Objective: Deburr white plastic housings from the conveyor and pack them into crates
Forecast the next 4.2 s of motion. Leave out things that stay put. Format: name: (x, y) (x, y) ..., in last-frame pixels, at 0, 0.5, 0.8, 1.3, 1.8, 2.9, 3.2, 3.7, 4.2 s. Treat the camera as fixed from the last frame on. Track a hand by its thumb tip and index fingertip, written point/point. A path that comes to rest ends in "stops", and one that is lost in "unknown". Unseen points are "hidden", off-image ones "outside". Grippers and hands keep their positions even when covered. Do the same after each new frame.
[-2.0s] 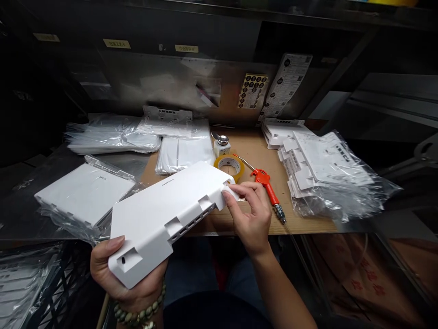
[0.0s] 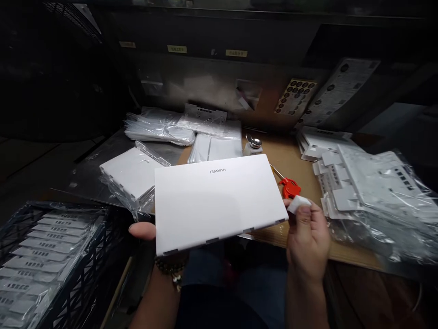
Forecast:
white plastic housing: (218, 201) (220, 205) (227, 205) (232, 203) (234, 200) (218, 201) (194, 195) (192, 184) (197, 186)
small white wipe: (298, 205) (286, 204) (290, 204) (296, 206) (321, 205) (279, 177) (260, 141) (258, 139) (198, 230)
right hand: (306, 204)/(296, 200) (290, 203)/(275, 199) (293, 205)/(281, 201) (301, 208)/(291, 206) (333, 204)/(313, 202) (282, 177)/(277, 175) (259, 139)/(258, 141) (252, 139)/(253, 141) (195, 232)/(191, 229)

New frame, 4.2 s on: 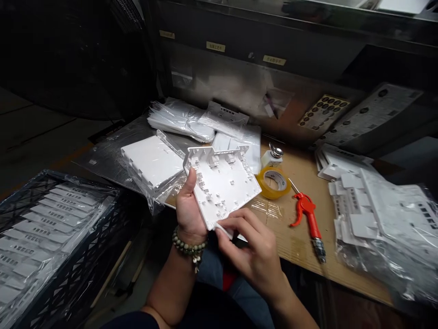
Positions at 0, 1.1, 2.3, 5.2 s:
white plastic housing: (222, 186) (211, 202) (243, 232) (141, 258)
small white wipe: (223, 230) (293, 208) (258, 187) hidden
red air blow gun: (307, 210) (307, 210) (307, 210) (228, 296)
left hand: (192, 167)/(214, 156) (176, 180)/(188, 171) (236, 201)/(240, 181) (129, 265)/(131, 259)
right hand: (219, 231)/(217, 228) (293, 209)/(290, 209) (258, 190)/(253, 186) (223, 306)/(228, 295)

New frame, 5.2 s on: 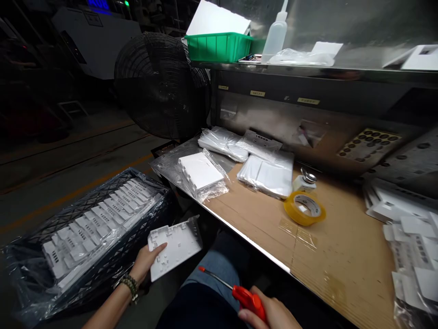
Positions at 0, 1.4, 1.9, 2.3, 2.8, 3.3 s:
white plastic housing: (174, 247) (209, 248) (311, 263) (357, 276) (341, 274) (267, 224)
red air blow gun: (248, 300) (359, 247) (367, 250) stops
left hand: (166, 249)/(167, 244) (202, 226)/(202, 220) (282, 198)/(278, 200) (271, 180)/(271, 173) (280, 177)/(270, 166) (292, 201)/(284, 201)
right hand: (241, 313)/(246, 309) (360, 235)/(380, 235) (382, 298)/(344, 274) outside/(409, 308) outside/(383, 295) (318, 224)/(302, 222)

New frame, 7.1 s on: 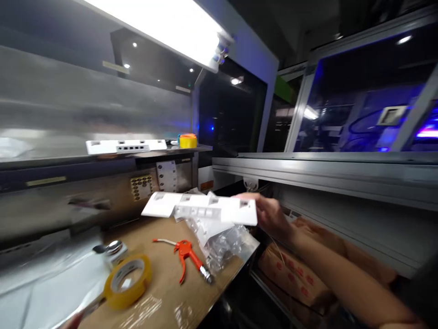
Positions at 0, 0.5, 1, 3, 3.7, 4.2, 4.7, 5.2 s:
white plastic housing: (200, 208) outside outside hidden outside outside outside outside
small white wipe: hidden hidden hidden hidden (121, 270) (113, 248) outside outside
right hand: (248, 205)/(237, 198) (168, 307)/(159, 295) (174, 313)/(167, 295) (148, 296)/(135, 288) (119, 270)/(124, 268) (114, 244)/(113, 247) outside outside

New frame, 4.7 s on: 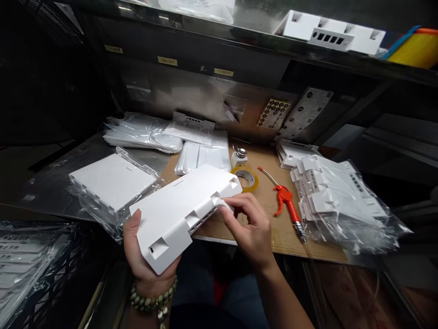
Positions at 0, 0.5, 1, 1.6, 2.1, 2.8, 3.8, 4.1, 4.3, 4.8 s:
white plastic housing: (183, 210) (191, 213) (190, 212) (192, 211) (195, 204) (217, 222) (240, 217) (244, 213) (234, 219) (212, 201)
small white wipe: (222, 204) (225, 210) (215, 220) (192, 246) (248, 230) (276, 210) (294, 208) (297, 212) (292, 215) (201, 249)
left hand: (140, 212)/(153, 191) (148, 215)/(159, 194) (149, 213)/(161, 195) (152, 212)/(170, 198) (127, 210)/(165, 187) (129, 219)/(178, 192) (210, 227)/(217, 220) (166, 204)/(197, 185) (192, 196)/(215, 191) (187, 187)/(208, 177)
right hand: (225, 206)/(224, 201) (227, 212)/(225, 208) (216, 222)/(214, 219) (198, 243)/(194, 240) (243, 230)/(243, 225) (275, 209)/(264, 206) (299, 206)/(287, 210) (304, 211)/(288, 218) (298, 214)/(285, 210) (208, 255)/(203, 247)

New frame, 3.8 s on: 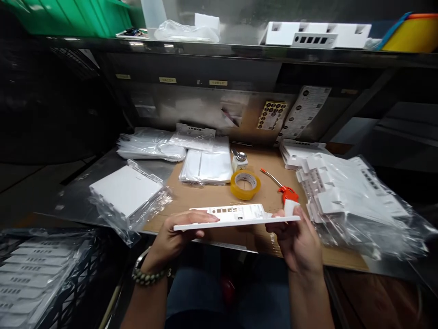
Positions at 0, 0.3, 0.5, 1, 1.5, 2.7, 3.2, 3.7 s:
white plastic housing: (234, 218) (237, 215) (231, 221) (209, 204) (205, 203) (209, 232) (227, 226) (225, 239)
small white wipe: (291, 208) (294, 212) (288, 216) (195, 250) (226, 224) (264, 182) (255, 190) (217, 200)
left hand: (203, 228)/(211, 222) (162, 208)/(193, 190) (190, 200)/(213, 195) (184, 192)/(205, 181) (170, 195)/(189, 181) (171, 217)/(188, 203) (207, 214)/(199, 190) (220, 218)/(209, 192)
right hand: (295, 206)/(284, 211) (300, 211)/(285, 219) (294, 214)/(282, 210) (202, 256)/(197, 247) (231, 230)/(228, 225) (265, 186)/(262, 181) (259, 195)/(259, 189) (230, 205)/(224, 197)

